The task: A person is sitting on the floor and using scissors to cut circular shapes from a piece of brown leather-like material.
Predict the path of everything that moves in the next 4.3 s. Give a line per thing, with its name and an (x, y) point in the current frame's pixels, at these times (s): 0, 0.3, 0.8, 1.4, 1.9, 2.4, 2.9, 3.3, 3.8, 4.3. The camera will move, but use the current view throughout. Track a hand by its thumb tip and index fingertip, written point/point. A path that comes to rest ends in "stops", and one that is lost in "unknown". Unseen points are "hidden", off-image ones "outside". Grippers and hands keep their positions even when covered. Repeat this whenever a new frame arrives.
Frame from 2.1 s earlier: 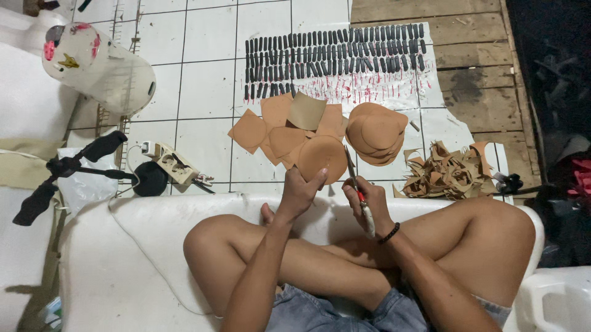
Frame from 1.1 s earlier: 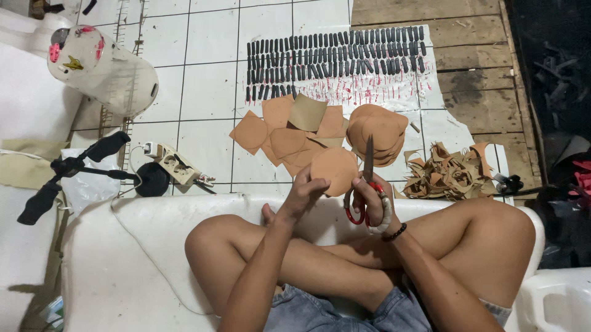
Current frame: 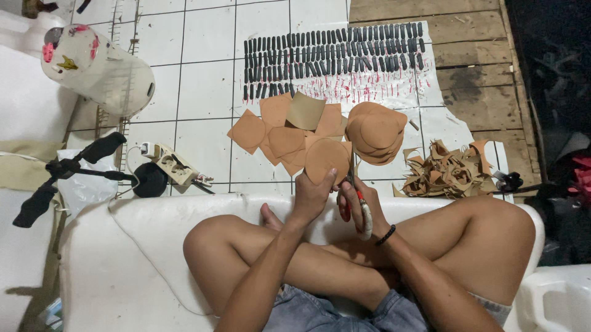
left hand: (334, 168)/(331, 175) (335, 170)/(331, 178) (332, 168)/(328, 173) (323, 164)/(318, 166) (326, 166)/(325, 169) (331, 168)/(329, 185) (325, 167)/(322, 174) (322, 167)/(319, 170) (329, 179)/(327, 174) (328, 163)/(326, 168)
right hand: (344, 181)/(338, 201) (346, 179)/(339, 200) (346, 180)/(340, 193) (345, 183)/(343, 194) (341, 186)/(338, 194) (346, 182)/(340, 191) (345, 184)/(342, 194) (344, 184)/(341, 195) (354, 178)/(348, 181) (354, 176)/(349, 177)

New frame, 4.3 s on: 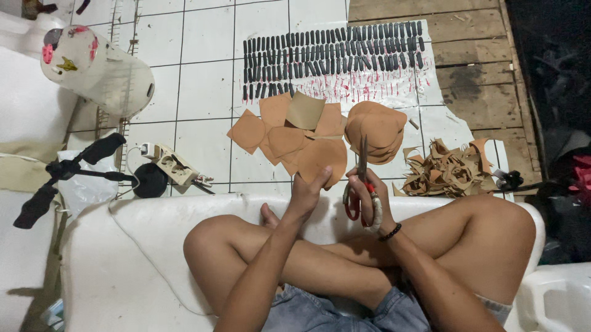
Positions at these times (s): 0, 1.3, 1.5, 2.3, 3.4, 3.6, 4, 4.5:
left hand: (328, 162)/(325, 167) (333, 165)/(328, 167) (328, 160)/(322, 160) (320, 161)/(313, 161) (325, 162)/(320, 160) (322, 161)/(316, 161) (324, 166)/(319, 167) (323, 165)/(318, 169)
right hand: (354, 175)/(349, 176) (347, 181)/(338, 194) (347, 181)/(339, 193) (344, 183)/(343, 194) stops

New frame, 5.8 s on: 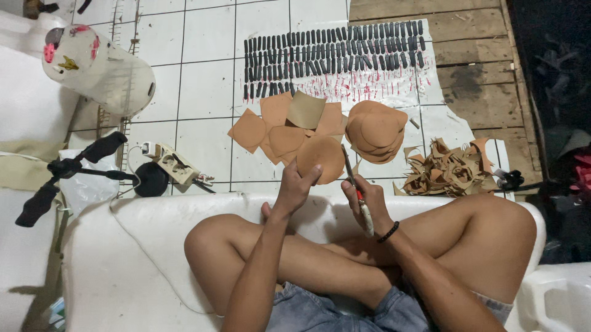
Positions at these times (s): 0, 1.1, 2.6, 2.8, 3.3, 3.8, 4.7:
left hand: (323, 162)/(317, 169) (333, 169)/(323, 138) (352, 166)/(357, 159) (306, 144)/(297, 124) (287, 140)/(295, 128) (296, 148)/(293, 144) (317, 177)/(325, 181)
right hand: (346, 183)/(347, 191) (377, 156)/(377, 173) (408, 155)/(406, 155) (401, 157)/(397, 159) (379, 166)/(375, 169) (374, 169)/(369, 174) (344, 178)/(346, 175)

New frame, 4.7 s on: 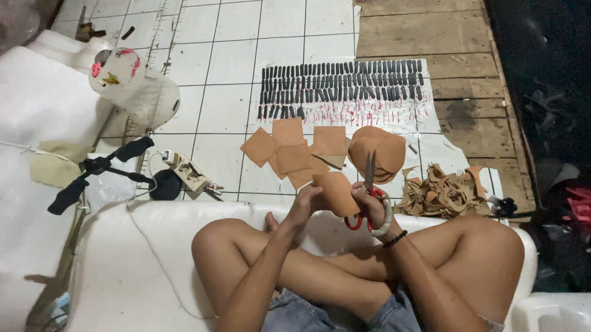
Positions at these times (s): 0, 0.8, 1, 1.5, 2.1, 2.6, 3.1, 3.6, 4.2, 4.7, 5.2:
left hand: (323, 187)/(330, 191) (321, 172)/(316, 180) (319, 171)/(315, 179) (317, 173)/(312, 183) (318, 174)/(313, 183) (316, 173)/(310, 182) (304, 164)/(306, 163) (327, 172)/(322, 168) (330, 172)/(329, 172) (326, 174)/(326, 172) (320, 167)/(322, 176)
right hand: (348, 190)/(350, 187) (343, 202)/(345, 207) (342, 205)/(347, 211) (344, 205)/(349, 208) (344, 204)/(348, 207) (345, 203)/(344, 205) (344, 203)/(342, 205) (341, 202)/(339, 203) (345, 198)/(342, 201) stops

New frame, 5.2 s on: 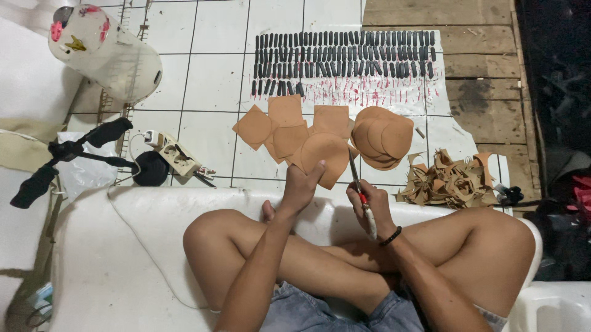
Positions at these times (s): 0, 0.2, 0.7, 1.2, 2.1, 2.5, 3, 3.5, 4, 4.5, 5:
left hand: (324, 156)/(325, 166) (327, 157)/(323, 156) (334, 163)/(329, 177) (326, 164)/(320, 180) (347, 189)/(347, 157) (343, 165)/(343, 181) (338, 165)/(338, 180) (344, 168)/(343, 186) (340, 165)/(339, 187) (333, 166)/(334, 173) (339, 171)/(334, 160)
right hand: (350, 188)/(348, 193) (348, 190)/(347, 194) (351, 188)/(348, 191) (350, 189)/(349, 194) (368, 175)/(367, 187) (353, 183)/(350, 190) (349, 187)/(337, 194) (353, 184)/(343, 196) stops

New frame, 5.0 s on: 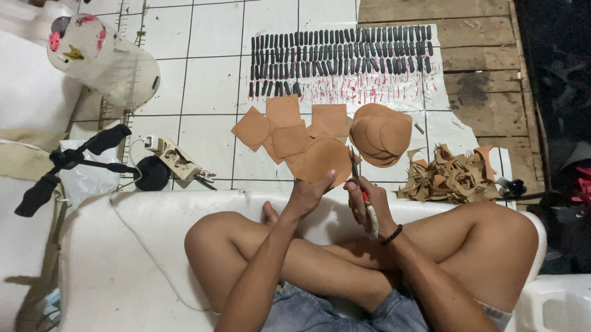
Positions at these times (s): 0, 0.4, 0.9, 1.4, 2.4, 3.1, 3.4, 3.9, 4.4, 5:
left hand: (337, 170)/(331, 159) (331, 165)/(328, 157) (332, 168)/(330, 178) (332, 166)/(331, 177) (325, 169)/(323, 171) (326, 173)/(322, 178) (323, 173)/(318, 177) (315, 165)/(310, 163) (329, 167)/(328, 167) (331, 169)/(328, 166)

